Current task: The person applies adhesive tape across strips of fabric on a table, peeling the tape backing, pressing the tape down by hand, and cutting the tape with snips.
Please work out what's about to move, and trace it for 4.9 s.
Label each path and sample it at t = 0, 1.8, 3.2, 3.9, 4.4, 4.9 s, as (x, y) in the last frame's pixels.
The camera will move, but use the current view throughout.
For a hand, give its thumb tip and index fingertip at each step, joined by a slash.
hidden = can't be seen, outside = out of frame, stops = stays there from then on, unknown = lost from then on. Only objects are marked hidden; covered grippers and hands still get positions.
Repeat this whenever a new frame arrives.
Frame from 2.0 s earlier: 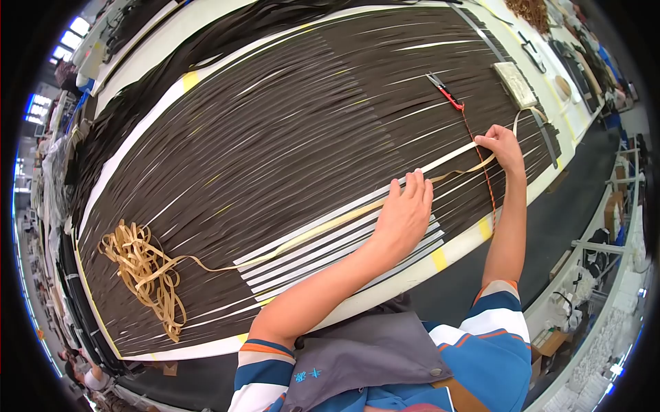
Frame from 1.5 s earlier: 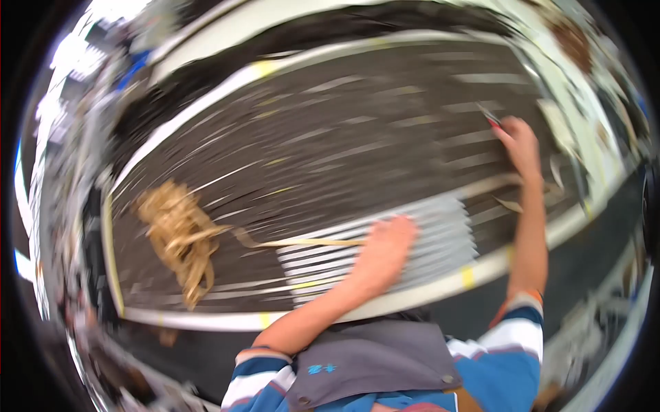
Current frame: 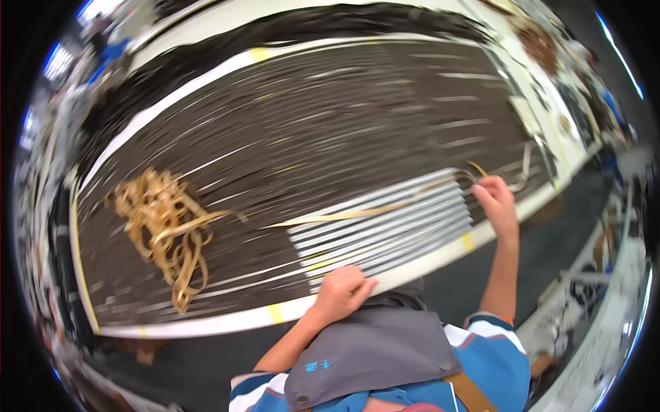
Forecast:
red-handled snips: (469, 186) (458, 182) (454, 180) (475, 97) stops
white adhesive tape with tan backing: (459, 175) (459, 175) (459, 175) (499, 164) (487, 158) (474, 177)
right hand: (476, 188)/(479, 186) (461, 189)/(468, 190) (456, 184)/(464, 188) (501, 133)/(512, 139) (488, 172)/(490, 173) (477, 199)/(480, 199)

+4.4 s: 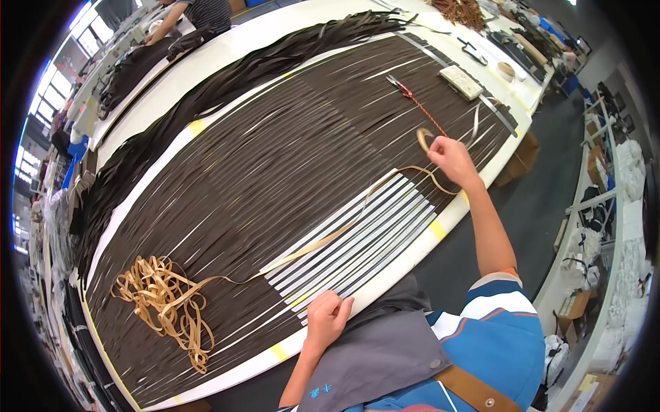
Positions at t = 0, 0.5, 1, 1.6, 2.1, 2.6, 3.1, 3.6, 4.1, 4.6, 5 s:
white adhesive tape with tan backing: (425, 142) (402, 172) (410, 174) (327, 239) (300, 277) (267, 312) (273, 289) (288, 266) (289, 266) stops
left hand: (351, 299)/(338, 312) (346, 295)/(336, 303) (332, 245)/(328, 243) (173, 346)/(167, 344) (149, 350)/(148, 349) (339, 287)/(335, 259) (337, 276)/(333, 257) (195, 339)/(192, 320) unknown
right hand: (431, 154)/(435, 155) (421, 188)/(424, 186) (433, 183)/(436, 180) (366, 207)/(369, 203) (343, 238)/(346, 230) (320, 254)/(320, 249) (333, 254)/(336, 249) (333, 251)/(339, 245) (332, 247)/(336, 244) stops

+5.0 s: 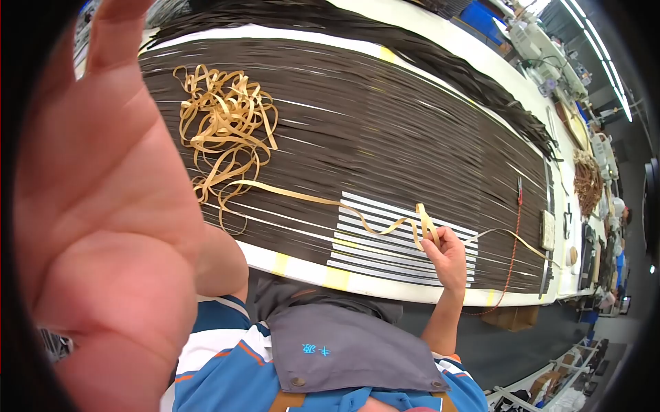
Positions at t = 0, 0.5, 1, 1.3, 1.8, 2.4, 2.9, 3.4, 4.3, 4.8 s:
white adhesive tape with tan backing: (426, 224) (426, 224) (425, 224) (424, 231) (421, 243) (427, 227) (424, 222) (490, 233) (496, 230) (423, 225)

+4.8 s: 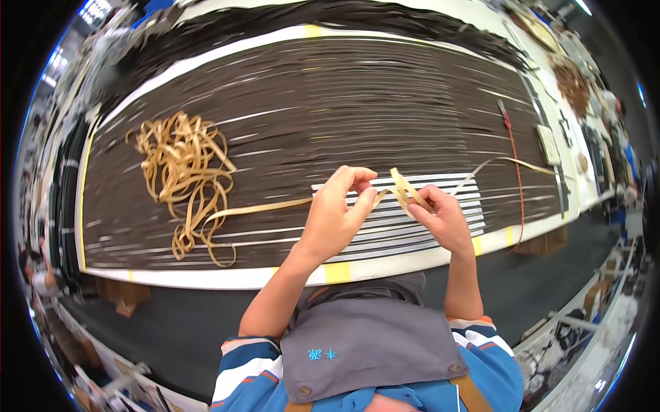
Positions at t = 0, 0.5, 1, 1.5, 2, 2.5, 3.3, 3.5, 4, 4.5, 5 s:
white adhesive tape with tan backing: (402, 191) (413, 208) (416, 175) (384, 197) (345, 185) (259, 211) (356, 213) (363, 222) (374, 215) (355, 215) (358, 230)
left hand: (374, 193)/(372, 178) (398, 200)/(401, 195) (271, 203)/(277, 198) (372, 213)/(374, 189) (213, 207)/(215, 205) (57, 217)/(61, 210) (288, 221)/(309, 224) (306, 233)/(315, 234) (348, 229)/(357, 231) (342, 225)/(351, 218) (337, 240)/(348, 244)
right hand: (410, 207)/(414, 206) (414, 219)/(413, 211) (436, 197)/(435, 193) (400, 208)/(401, 208) (419, 178)/(401, 169) (369, 208)/(358, 198) (384, 227)/(380, 225) (414, 217)/(410, 221) (388, 231)/(394, 207) (366, 218)/(366, 216) (377, 216)/(380, 221)

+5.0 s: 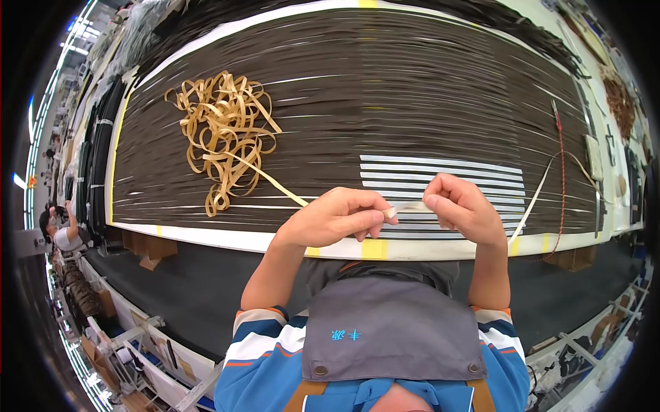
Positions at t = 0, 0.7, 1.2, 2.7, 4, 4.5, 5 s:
white adhesive tape with tan backing: (406, 208) (452, 221) (483, 229) (414, 220) (377, 150) stops
left hand: (384, 216)/(393, 221) (348, 233)/(356, 238) (297, 232)/(302, 222) (415, 232)/(422, 199) (339, 161)/(354, 149) (340, 163)/(353, 149) (340, 163)/(361, 147)
right hand: (427, 197)/(429, 202) (550, 208)/(547, 217) (602, 261)/(596, 249) (431, 227)/(433, 221) (387, 145)/(398, 154) stops

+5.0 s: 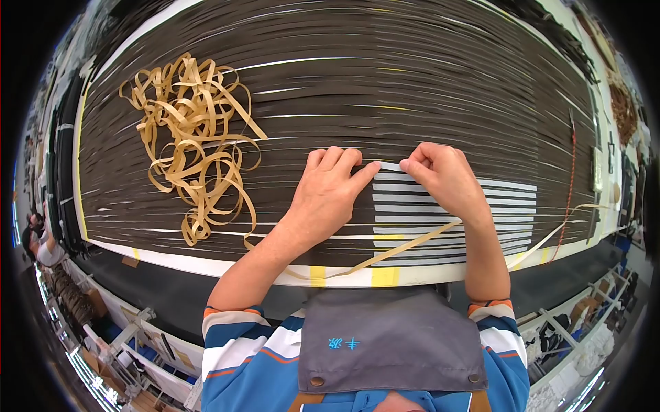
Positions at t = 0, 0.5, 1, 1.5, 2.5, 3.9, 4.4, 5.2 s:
white adhesive tape with tan backing: (392, 166) (423, 170) (426, 168) (425, 166) (423, 167) (472, 172) stops
left hand: (347, 183)/(376, 165) (348, 185)/(374, 164) (348, 185)/(375, 165) (347, 185)/(375, 164) (436, 209)/(455, 182) (438, 206)/(446, 188) unknown
right hand: (404, 163)/(418, 174) (459, 172)/(470, 178) (455, 168)/(467, 175) (453, 167)/(465, 174) (455, 167)/(472, 171) (503, 174)/(512, 183) stops

